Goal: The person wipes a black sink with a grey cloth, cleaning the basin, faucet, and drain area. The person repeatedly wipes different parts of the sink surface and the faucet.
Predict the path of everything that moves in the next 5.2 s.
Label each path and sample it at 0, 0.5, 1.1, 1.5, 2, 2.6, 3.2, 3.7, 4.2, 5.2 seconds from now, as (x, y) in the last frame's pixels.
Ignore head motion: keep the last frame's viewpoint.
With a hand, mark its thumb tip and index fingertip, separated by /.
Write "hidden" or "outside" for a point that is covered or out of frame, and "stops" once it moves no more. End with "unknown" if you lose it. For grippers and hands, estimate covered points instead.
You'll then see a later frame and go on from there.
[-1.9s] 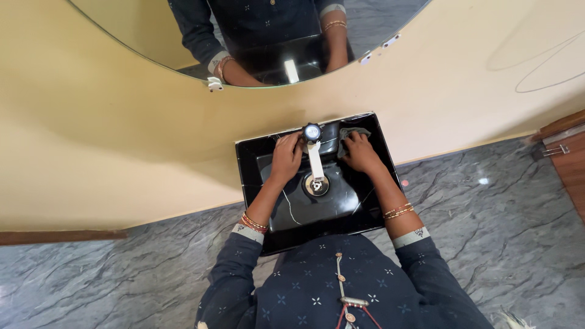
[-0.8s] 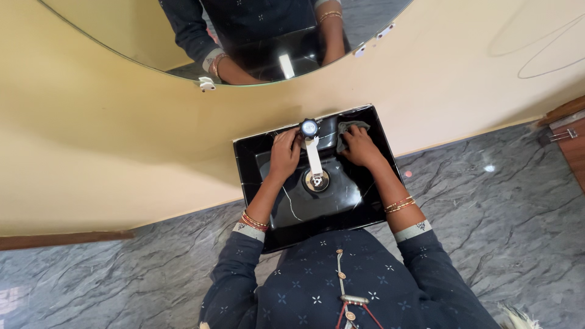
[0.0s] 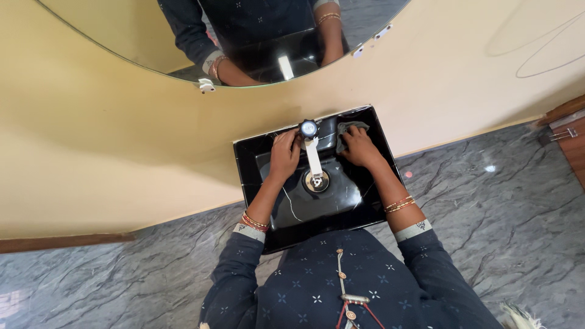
grey cloth: (350, 132) (350, 132) (350, 131) (349, 132) (347, 135) (345, 164) (302, 134) (289, 133) (302, 116) (284, 135)
left hand: (300, 138)/(299, 131) (299, 137)/(298, 130) (299, 137)/(299, 130) (298, 138)/(299, 130) (298, 138)/(299, 131) (297, 140)/(296, 131) (299, 144)/(296, 133) (296, 143)/(296, 139) (291, 139)/(283, 127) (290, 145)/(289, 149)
right hand: (341, 154)/(343, 134) (342, 155)/(344, 135) (341, 154)/(343, 134) (341, 154)/(344, 134) (342, 155)/(340, 137) (339, 168)/(338, 161) (300, 154)/(290, 143) (290, 132)/(293, 127) (312, 112)/(302, 117) (289, 137)/(289, 132)

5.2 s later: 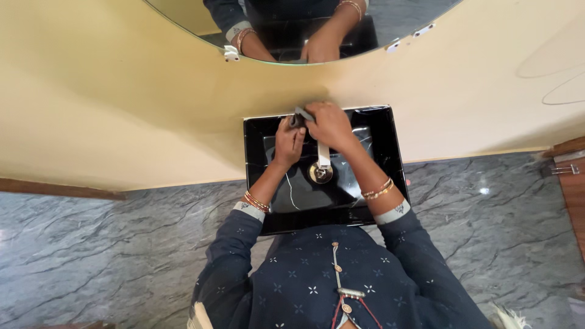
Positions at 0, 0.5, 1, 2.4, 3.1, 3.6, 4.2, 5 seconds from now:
grey cloth: (303, 116) (312, 103) (332, 108) (320, 125) (313, 118) (337, 113) (341, 173) (328, 145)
left hand: (306, 128)/(303, 132) (305, 126)/(293, 108) (314, 129)/(308, 102) (317, 138)/(320, 123) (323, 134)/(319, 124) (326, 132)/(319, 111) (328, 133)/(324, 118) (332, 145)/(328, 116)
right hand: (307, 119)/(307, 114) (322, 99)/(315, 104) (334, 118)/(328, 120) (316, 138)/(316, 123) (323, 110)/(323, 111) (342, 123)/(342, 116) (345, 170)/(342, 163) (330, 152)/(342, 136)

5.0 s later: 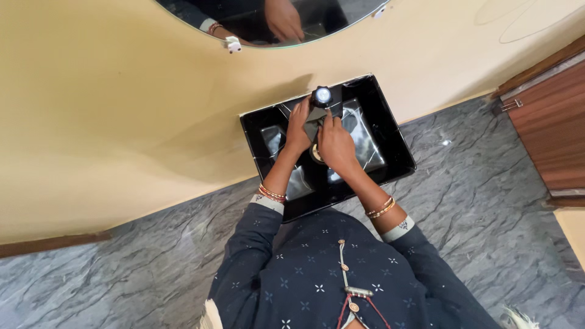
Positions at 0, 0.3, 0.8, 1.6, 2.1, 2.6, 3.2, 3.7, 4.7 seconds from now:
grey cloth: (317, 122) (320, 129) (372, 124) (348, 106) (333, 134) (276, 150) (272, 104) (271, 140) (261, 143)
left hand: (321, 122)/(311, 93) (321, 110)/(312, 95) (321, 111)/(311, 95) (318, 113)/(307, 96) (313, 118)/(309, 108) (276, 135)/(272, 134) (294, 121)/(291, 103) (277, 156)/(284, 145) (271, 166)/(271, 149)
right hand: (320, 129)/(329, 110) (323, 137)/(334, 122) (374, 132)/(377, 126) (336, 126)/(345, 109) (328, 143)/(331, 140) (323, 159)/(319, 148) (329, 132)/(331, 130) (325, 136)/(326, 133) (316, 146)/(317, 143)

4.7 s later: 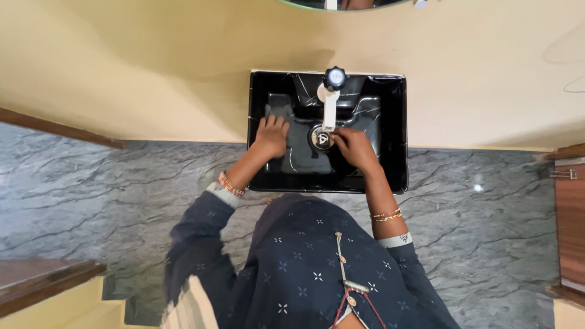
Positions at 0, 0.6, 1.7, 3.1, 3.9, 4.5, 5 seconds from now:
grey cloth: (278, 116) (253, 91) (256, 175) (355, 132) (322, 141) (364, 131) (375, 105)
left hand: (281, 142)/(286, 125) (264, 117)/(262, 105) (259, 183)/(261, 178) (290, 107)/(291, 103) (290, 108)/(291, 107) stops
right hand: (333, 137)/(334, 134) (331, 138)/(331, 133) (329, 140)/(329, 135) (351, 142)/(350, 134) (335, 148)/(331, 136) (347, 156)/(353, 133) (358, 127)/(358, 111)

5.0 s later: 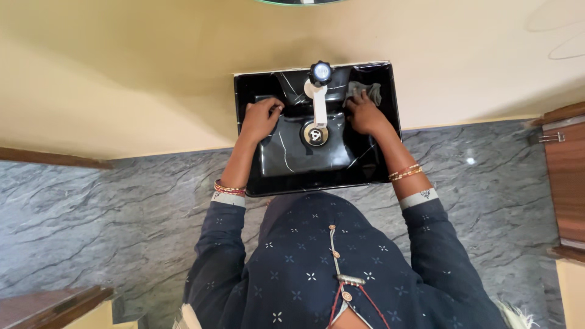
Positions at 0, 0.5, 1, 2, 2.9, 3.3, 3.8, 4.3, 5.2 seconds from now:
grey cloth: (364, 95) (363, 98) (361, 110) (315, 163) (344, 144) (349, 112) (355, 115) (372, 90) (371, 93)
left hand: (280, 109)/(282, 108) (281, 109)/(283, 107) (284, 111)/(285, 110) (305, 108)/(307, 105) (282, 107)/(284, 104) (278, 107)/(280, 104) stops
right hand: (348, 119)/(347, 102) (350, 117)/(350, 109) (346, 132)/(346, 117) (313, 163)/(323, 169) (344, 143)/(351, 144) (339, 122)/(343, 114) (340, 134)/(338, 118) (375, 108)/(372, 99) (370, 104)/(366, 101)

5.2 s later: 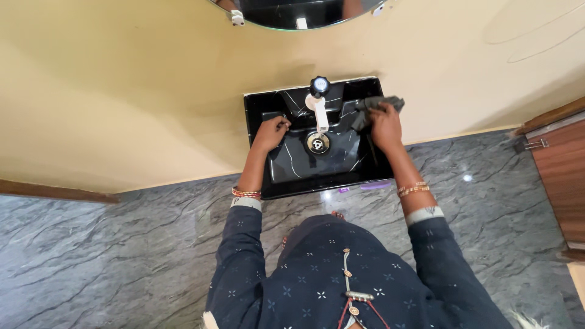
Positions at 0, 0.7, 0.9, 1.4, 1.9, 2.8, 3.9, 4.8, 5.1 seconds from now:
grey cloth: (375, 110) (374, 100) (376, 109) (382, 167) (356, 127) (341, 139) (352, 103) (306, 180) (276, 187)
right hand: (375, 120)/(370, 117) (371, 112)/(364, 108) (374, 121)/(368, 117) (384, 177)/(378, 172) (358, 136)/(357, 128) (357, 159)/(346, 144) (340, 128)/(344, 115) (308, 186)/(311, 182) (282, 197)/(280, 190)

